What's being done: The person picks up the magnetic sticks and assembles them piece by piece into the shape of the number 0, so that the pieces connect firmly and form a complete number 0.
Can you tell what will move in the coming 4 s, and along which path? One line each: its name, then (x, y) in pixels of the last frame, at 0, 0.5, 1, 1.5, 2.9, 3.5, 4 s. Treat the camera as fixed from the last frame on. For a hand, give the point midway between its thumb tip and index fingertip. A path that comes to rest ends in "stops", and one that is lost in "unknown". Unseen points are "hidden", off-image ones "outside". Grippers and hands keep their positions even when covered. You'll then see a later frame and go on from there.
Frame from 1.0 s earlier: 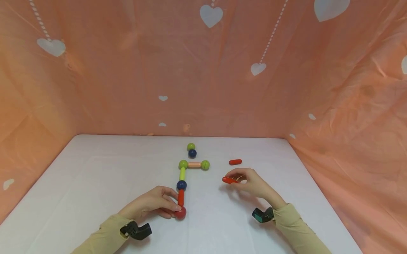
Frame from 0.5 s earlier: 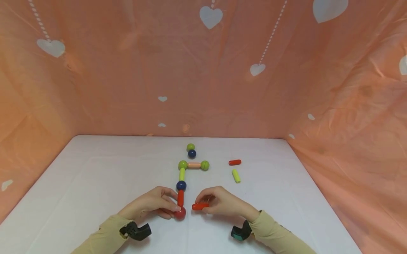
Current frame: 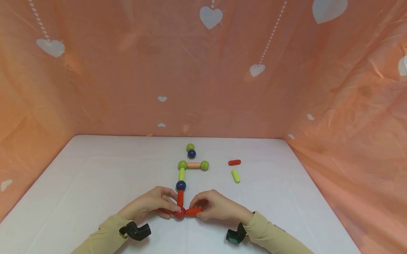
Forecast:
dark blue magnetic ball: (191, 154) (191, 154) (191, 154) (191, 154) (196, 154) (214, 178) (214, 203)
right hand: (190, 213) (191, 212) (198, 173) (191, 150) (192, 154) (210, 178) (210, 204)

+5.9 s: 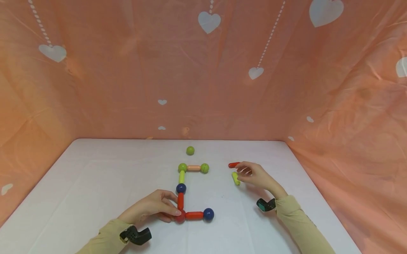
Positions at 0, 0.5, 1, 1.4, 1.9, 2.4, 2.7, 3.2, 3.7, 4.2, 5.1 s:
yellow-green magnetic stick: (236, 179) (234, 178) (230, 175) (220, 181) (208, 193) (207, 199) stops
right hand: (234, 174) (228, 179) (225, 175) (215, 177) (204, 189) (203, 195) (203, 195) (206, 191) (205, 161) (193, 143) (185, 151)

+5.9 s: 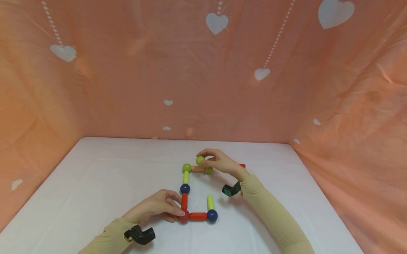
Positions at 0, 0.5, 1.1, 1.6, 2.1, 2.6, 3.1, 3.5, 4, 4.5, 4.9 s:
green magnetic ball: (200, 161) (210, 184) (210, 188) (210, 188) (212, 186) (210, 188) stops
left hand: (182, 209) (180, 209) (187, 206) (204, 204) (206, 203) (206, 202) (204, 199) (187, 183) (181, 185) stops
right hand: (197, 160) (205, 183) (206, 187) (207, 187) (208, 185) (206, 186) (207, 187) (207, 187) (207, 188) (214, 181) (231, 162)

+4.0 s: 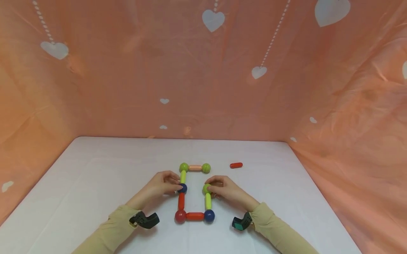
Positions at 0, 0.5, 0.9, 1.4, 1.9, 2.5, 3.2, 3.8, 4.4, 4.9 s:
red magnetic stick: (237, 165) (237, 165) (237, 165) (236, 165) (236, 165) (221, 170) (210, 176) (208, 177) stops
right hand: (204, 187) (211, 180) (228, 161) (231, 163) (230, 166) (217, 167) (207, 174) (205, 176) (203, 177) (206, 181)

